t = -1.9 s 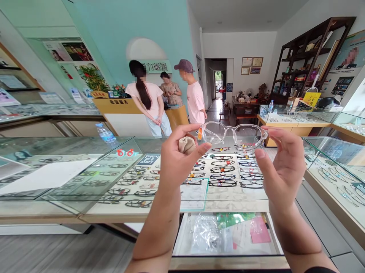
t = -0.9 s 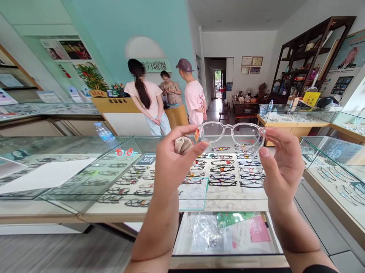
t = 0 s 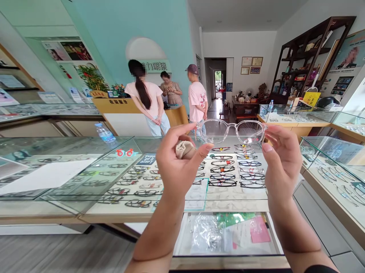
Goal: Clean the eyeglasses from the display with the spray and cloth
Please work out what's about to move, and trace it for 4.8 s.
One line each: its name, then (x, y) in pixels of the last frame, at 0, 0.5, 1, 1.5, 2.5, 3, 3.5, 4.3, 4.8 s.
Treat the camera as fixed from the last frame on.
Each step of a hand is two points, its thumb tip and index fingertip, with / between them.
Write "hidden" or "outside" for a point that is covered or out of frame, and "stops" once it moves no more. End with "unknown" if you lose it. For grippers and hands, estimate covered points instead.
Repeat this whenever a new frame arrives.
clear-framed eyeglasses: (230, 131) (231, 131) (230, 130) (230, 130) (232, 131) (228, 129) (226, 130) (235, 137) (236, 138)
beige cleaning cloth: (184, 150) (187, 155) (186, 147) (187, 147) (189, 154) (188, 150) (188, 150) (194, 151) (197, 151)
left hand: (214, 142)/(196, 126) (215, 144)/(198, 125) (212, 139)/(196, 122) (213, 141)/(195, 123) (217, 145)/(197, 124) (216, 143)/(190, 121) (216, 143)/(186, 122) (224, 147)/(203, 123) (226, 149)/(204, 124)
right hand: (263, 144)/(265, 128) (261, 144)/(267, 127) (260, 151)/(268, 131) (260, 151)/(268, 129) (256, 147)/(266, 122) (254, 152)/(265, 120) (252, 150)/(262, 121) (269, 142)/(262, 135) (272, 140)/(262, 135)

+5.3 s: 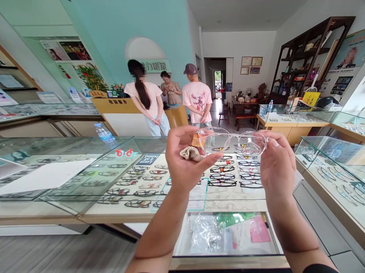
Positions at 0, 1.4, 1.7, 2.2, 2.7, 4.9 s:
clear-framed eyeglasses: (233, 142) (230, 138) (230, 139) (233, 167) (235, 157) hidden
beige cleaning cloth: (191, 154) (194, 154) (198, 156) (203, 174) (197, 172) (60, 169)
left hand: (226, 154)/(201, 129) (214, 147)/(196, 130) (211, 145)/(201, 130) (216, 148)/(224, 147) (220, 144)/(222, 143) outside/(57, 148)
right hand: (268, 140)/(259, 138) (262, 139)/(253, 139) (270, 149)/(253, 134) (225, 169)/(220, 149) (229, 159)/(229, 150) (218, 148)/(220, 143)

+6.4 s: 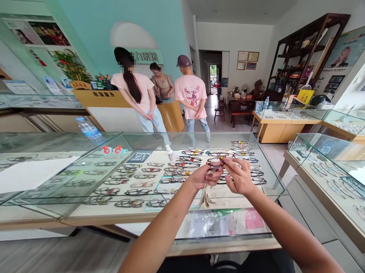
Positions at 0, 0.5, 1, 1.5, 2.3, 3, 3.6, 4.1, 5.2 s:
dark red-framed eyeglasses: (218, 165) (227, 162) (227, 164) (229, 153) (244, 133) (263, 119) (267, 121) (270, 121) (229, 142)
beige cleaning cloth: (208, 186) (213, 184) (212, 182) (200, 170) (218, 152) (203, 142) hidden hidden (205, 160)
small white spray bottle: (170, 153) (170, 153) (170, 153) (170, 153) (170, 153) (170, 153) (170, 153) (168, 150) (202, 140)
left hand: (223, 162)/(217, 171) (228, 164)/(223, 170) (228, 168)/(218, 171) (199, 146)/(202, 152) (236, 152)/(237, 141) (227, 140)/(220, 130) (165, 134)/(159, 136) (175, 150)/(169, 150) (180, 119)/(202, 153)
right hand: (225, 175)/(218, 164) (228, 160)/(229, 167) (230, 160)/(231, 165) (230, 151)/(233, 154) (249, 126)/(250, 136) (263, 120)/(261, 123) (269, 119)/(267, 123) (272, 119)/(269, 124) (228, 139)/(232, 145)

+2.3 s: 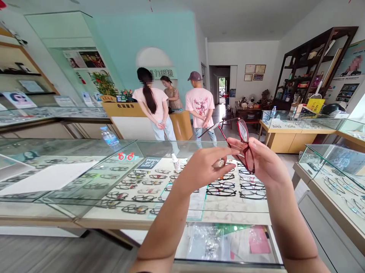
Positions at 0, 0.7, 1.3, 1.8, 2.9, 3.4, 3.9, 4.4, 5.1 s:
dark red-framed eyeglasses: (244, 146) (263, 132) (267, 134) (270, 134) (228, 154) (222, 157) (227, 153) (234, 148) (237, 149)
beige cleaning cloth: (218, 164) (204, 154) hidden hidden (205, 172) hidden hidden hidden hidden
small white spray bottle: (176, 163) (176, 163) (176, 163) (174, 159) (198, 155) (209, 156) (212, 157) (217, 158) (174, 146)
left hand: (236, 164)/(238, 154) (226, 152)/(221, 141) (172, 143)/(167, 145) (181, 159)/(175, 159) (182, 133)/(203, 165) (212, 139)/(206, 163) (218, 144)/(208, 167) (223, 150)/(209, 169) (180, 147)/(178, 150)
right hand: (248, 140)/(249, 149) (263, 133)/(261, 136) (269, 132)/(267, 137) (271, 132)/(268, 137) (227, 152)/(232, 158) (221, 155)/(227, 160) (226, 151)/(231, 156) (234, 145)/(236, 150) (238, 145)/(241, 150)

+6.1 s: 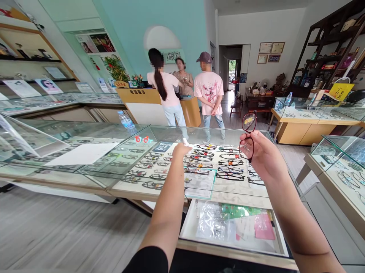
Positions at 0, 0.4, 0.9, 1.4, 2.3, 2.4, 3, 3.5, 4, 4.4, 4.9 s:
dark red-framed eyeglasses: (248, 135) (249, 134) (252, 134) (249, 136) (253, 131) (253, 131) (265, 128) (262, 131) (263, 131) (261, 132) (259, 134)
beige cleaning cloth: hidden hidden (204, 137) (227, 146) (243, 157) (243, 156) (254, 151) (251, 155) (249, 156) (252, 153) (246, 160)
left hand: (191, 146)/(187, 145) (177, 130)/(166, 120) (211, 122)/(206, 114) (229, 128)/(230, 134) (254, 140)/(248, 148) (257, 140)/(249, 148) (274, 151)/(263, 145) (273, 154)/(262, 150) (272, 153)/(258, 155) (272, 157)/(259, 153) (263, 141)/(252, 152)
right hand: (248, 131)/(252, 138) (249, 129)/(252, 136) (253, 128)/(256, 136) (249, 132)/(253, 140) (255, 129)/(255, 135) (255, 130)/(256, 135) (268, 127)/(267, 134) (263, 128)/(263, 138) (265, 129)/(266, 137) (263, 130)/(264, 138) (256, 132)/(257, 143)

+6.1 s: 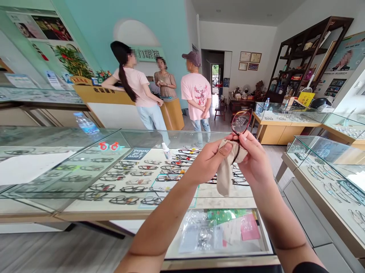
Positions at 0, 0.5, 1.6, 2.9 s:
dark red-framed eyeglasses: (238, 136) (236, 134) (221, 151) (222, 155)
beige cleaning cloth: (228, 163) (227, 162) (210, 153) (210, 154)
left hand: (237, 143)/(233, 156) (233, 138)/(231, 152) (220, 129)/(217, 135) (226, 139)/(213, 143)
right hand: (239, 133)/(240, 141) (234, 134)/(235, 143) (218, 148)/(225, 157) unknown

